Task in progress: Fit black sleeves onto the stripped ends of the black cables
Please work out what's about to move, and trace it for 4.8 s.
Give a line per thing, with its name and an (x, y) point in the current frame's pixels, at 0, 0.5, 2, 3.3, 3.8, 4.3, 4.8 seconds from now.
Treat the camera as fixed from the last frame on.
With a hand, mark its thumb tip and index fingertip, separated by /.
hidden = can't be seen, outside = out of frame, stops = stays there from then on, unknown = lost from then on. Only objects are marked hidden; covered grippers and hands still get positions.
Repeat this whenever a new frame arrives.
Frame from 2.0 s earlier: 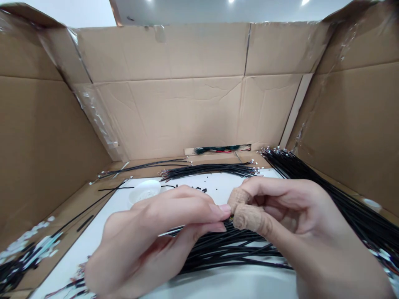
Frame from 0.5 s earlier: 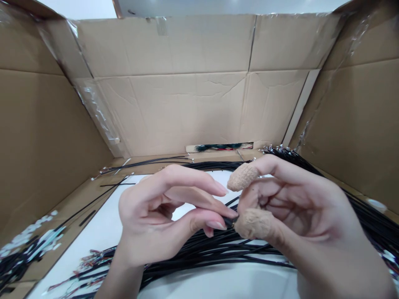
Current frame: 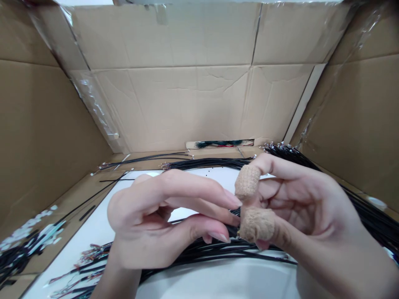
black cable with stripped ends: (239, 228) (240, 219) (239, 194) (233, 181) (230, 181) (222, 187) (220, 182)
short black sleeve: (231, 228) (231, 222) (175, 181) (181, 176) (193, 178) (194, 182) (195, 171)
short black sleeve: hidden hidden (202, 183) (215, 179) (218, 177) (216, 185) (215, 179)
right hand: (224, 241)/(249, 211) (230, 210)/(259, 214) (235, 197)/(242, 206) (237, 186)/(233, 195) (229, 184)/(228, 190) (223, 188)/(219, 198) (212, 189)/(216, 177)

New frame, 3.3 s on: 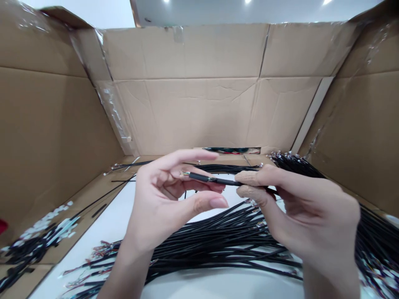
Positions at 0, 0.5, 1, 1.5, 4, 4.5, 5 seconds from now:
black cable with stripped ends: (243, 184) (241, 184) (234, 188) (231, 184) hidden hidden hidden
short black sleeve: (199, 177) (211, 178) (211, 182) (211, 173) hidden hidden hidden
left hand: (230, 200)/(220, 159) (215, 178)/(204, 174) (227, 187)/(220, 179) (227, 174)/(223, 173) unknown
right hand: (246, 190)/(243, 197) (239, 188)/(238, 192) (233, 191)/(230, 198) (223, 191)/(227, 180) (207, 203)/(205, 197) (209, 252)/(209, 243) (255, 186)/(254, 194)

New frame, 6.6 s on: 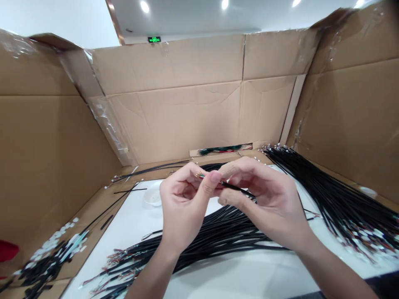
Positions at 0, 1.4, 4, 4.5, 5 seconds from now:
black cable with stripped ends: (243, 192) (255, 184) (286, 166) (283, 166) (275, 180)
left hand: (221, 172)/(216, 186) (218, 178)/(222, 177) unknown
right hand: (221, 195)/(221, 182) (232, 188)/(226, 181) (259, 168)/(261, 172) (260, 166)/(262, 174) (265, 175)/(253, 188)

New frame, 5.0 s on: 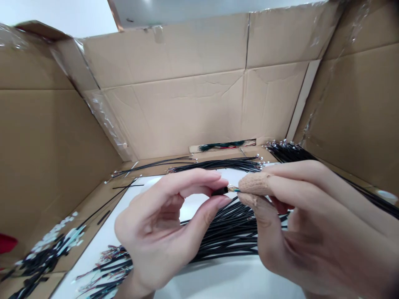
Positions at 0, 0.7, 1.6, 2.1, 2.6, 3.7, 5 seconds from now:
black cable with stripped ends: (267, 198) (248, 201) (242, 206) (244, 206) (246, 207) (247, 193) (233, 186)
short black sleeve: (219, 192) (215, 195) (209, 195) (209, 197) (221, 200) (203, 188) (217, 182)
left hand: (223, 198)/(222, 180) (218, 198)/(223, 180) (222, 194)/(208, 171) (224, 207)/(205, 162) (225, 197)/(207, 161) (201, 179)/(201, 176) (206, 173)/(207, 177)
right hand: (255, 189)/(237, 207) (255, 188)/(235, 204) (238, 213)/(229, 219) unknown

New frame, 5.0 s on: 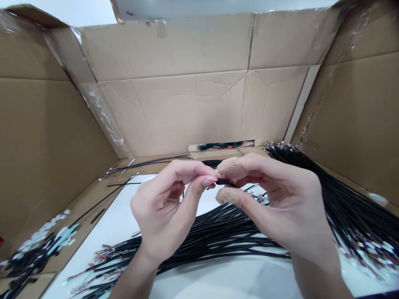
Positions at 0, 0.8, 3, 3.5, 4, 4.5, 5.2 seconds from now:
black cable with stripped ends: (240, 186) (252, 188) (269, 180) (262, 182) (267, 188) (273, 186) (273, 188)
short black sleeve: (224, 182) (236, 179) hidden hidden hidden hidden hidden
right hand: (219, 194)/(221, 179) (224, 185)/(220, 184) (251, 185)/(249, 193) (243, 187)/(240, 192) (243, 185)/(241, 187) (250, 183)/(252, 189) (255, 184)/(255, 197)

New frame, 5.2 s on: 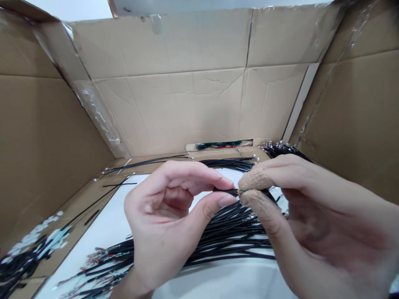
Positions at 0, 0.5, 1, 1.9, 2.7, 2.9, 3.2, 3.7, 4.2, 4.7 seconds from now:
black cable with stripped ends: (268, 195) (254, 205) (253, 213) (260, 212) (249, 207) (247, 205) (245, 203) (222, 181) (222, 169) (217, 172)
short black sleeve: hidden hidden hidden hidden hidden (227, 192) (226, 187) (187, 163) (177, 163) (174, 162)
short black sleeve: (227, 192) (218, 196) (216, 200) (223, 201) (207, 190) (205, 187) (204, 179) (163, 158) (147, 163) (144, 160)
left hand: (233, 197)/(223, 189) (224, 198)/(212, 188) (228, 203)/(209, 192) (221, 203)/(211, 198) (223, 200)/(215, 177) (223, 192)/(221, 175) (221, 183)/(220, 168) (179, 158)/(163, 141) (165, 155)/(153, 160) (171, 159)/(155, 151)

